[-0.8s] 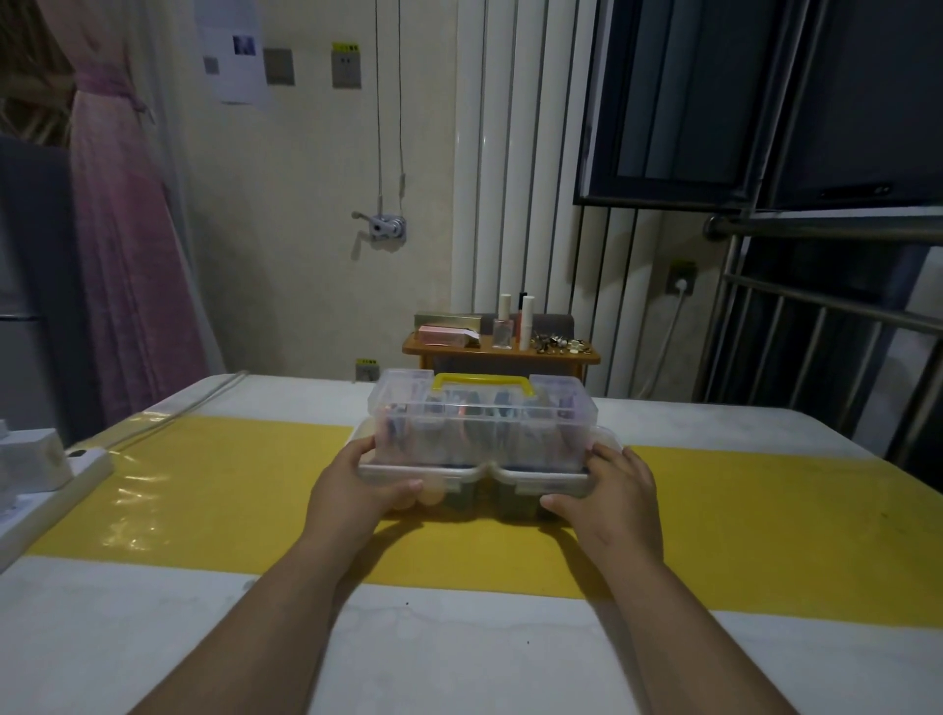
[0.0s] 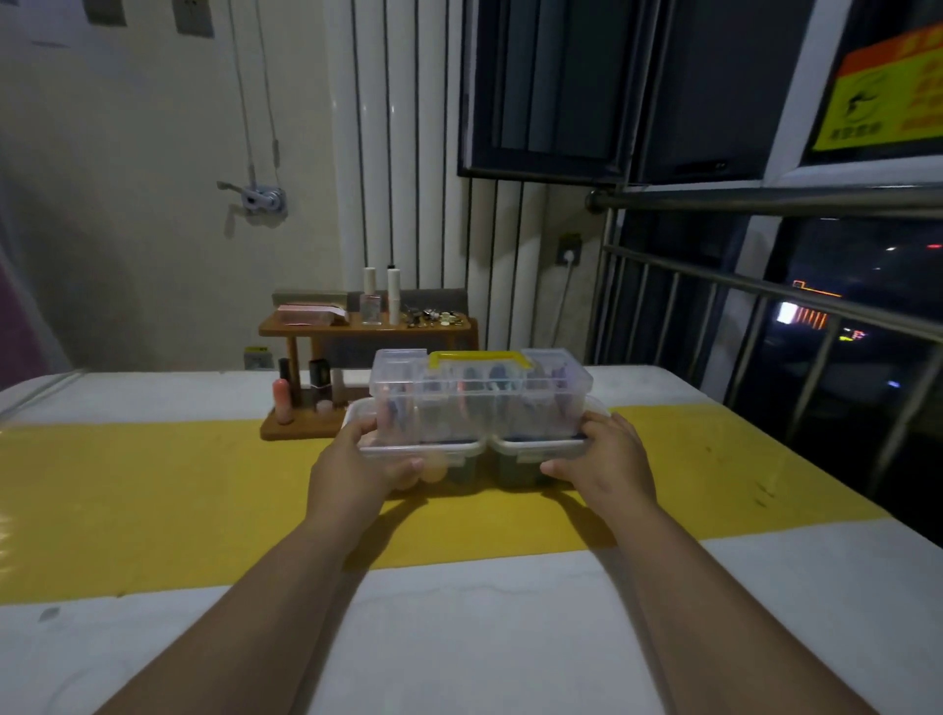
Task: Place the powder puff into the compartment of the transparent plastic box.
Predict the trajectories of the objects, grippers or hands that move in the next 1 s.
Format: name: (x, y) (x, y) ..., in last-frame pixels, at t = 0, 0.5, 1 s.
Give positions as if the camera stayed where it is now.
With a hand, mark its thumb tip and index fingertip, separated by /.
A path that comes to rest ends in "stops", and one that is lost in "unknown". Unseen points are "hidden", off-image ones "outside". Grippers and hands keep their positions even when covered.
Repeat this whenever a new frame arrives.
clear plastic compartment box with yellow handle: (480, 395) (535, 391) (534, 390)
small plastic container with white lid: (423, 460) (483, 450) (483, 450)
small plastic container with white lid: (541, 458) (593, 452) (593, 452)
left hand: (422, 457)/(395, 415) (485, 449)/(451, 411) (483, 449)/(446, 407)
right hand: (543, 459)/(565, 424) (597, 453)/(615, 416) (601, 452)/(627, 413)

